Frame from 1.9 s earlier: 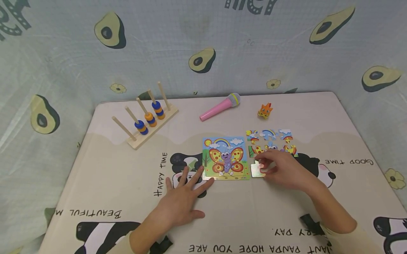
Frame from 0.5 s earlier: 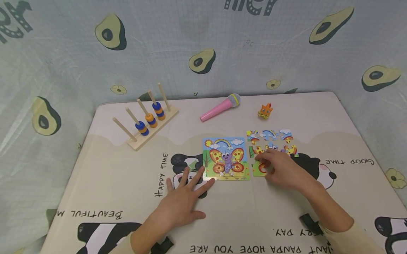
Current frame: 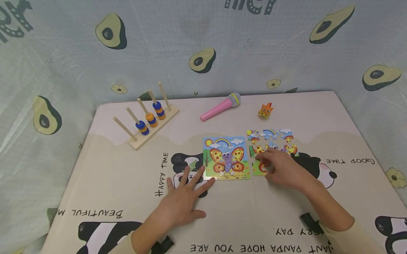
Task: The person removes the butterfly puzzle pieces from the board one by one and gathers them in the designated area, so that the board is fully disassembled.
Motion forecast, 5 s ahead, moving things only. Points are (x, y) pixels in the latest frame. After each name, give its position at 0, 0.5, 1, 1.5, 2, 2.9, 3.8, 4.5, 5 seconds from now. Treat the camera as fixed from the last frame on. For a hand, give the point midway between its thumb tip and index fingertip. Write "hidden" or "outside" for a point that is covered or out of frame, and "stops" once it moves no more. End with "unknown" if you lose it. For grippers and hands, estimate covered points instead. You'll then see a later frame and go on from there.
right hand: (259, 168) (259, 168) (254, 167) (241, 166) (226, 167) stops

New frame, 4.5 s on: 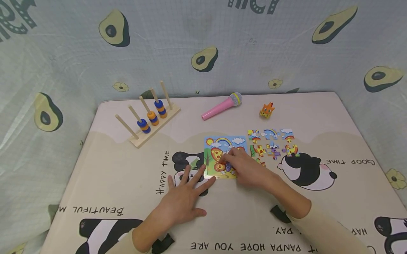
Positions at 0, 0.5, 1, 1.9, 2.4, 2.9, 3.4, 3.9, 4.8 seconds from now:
puzzle piece with purple butterfly tail: (228, 171) (228, 171) (228, 170) (228, 170) (227, 174) (227, 174) (227, 174) (233, 170) (267, 163)
right hand: (225, 167) (226, 168) (227, 168) (226, 168) (226, 170) (226, 173) (225, 174) (232, 170) (264, 162)

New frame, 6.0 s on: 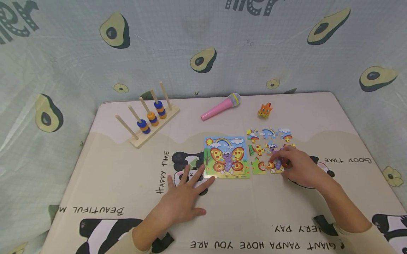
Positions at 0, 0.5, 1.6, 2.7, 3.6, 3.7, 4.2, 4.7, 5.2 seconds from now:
yellow-green corner puzzle piece with orange wing: (241, 170) (241, 170) (241, 170) (241, 170) (237, 168) (237, 168) (237, 168) (241, 165) (257, 164)
right hand: (275, 168) (275, 168) (249, 161) (235, 167) (234, 169) (233, 169) (234, 169) (240, 166) (255, 164)

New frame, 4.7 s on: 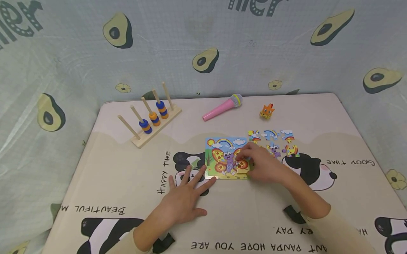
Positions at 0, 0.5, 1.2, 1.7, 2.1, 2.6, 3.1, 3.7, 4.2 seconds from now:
yellow-green corner puzzle piece with orange wing: (243, 166) (258, 165) (288, 165) (296, 166) (298, 167) (297, 167) (297, 167) (297, 168) hidden
right hand: (242, 167) (257, 165) (283, 166) (291, 167) stops

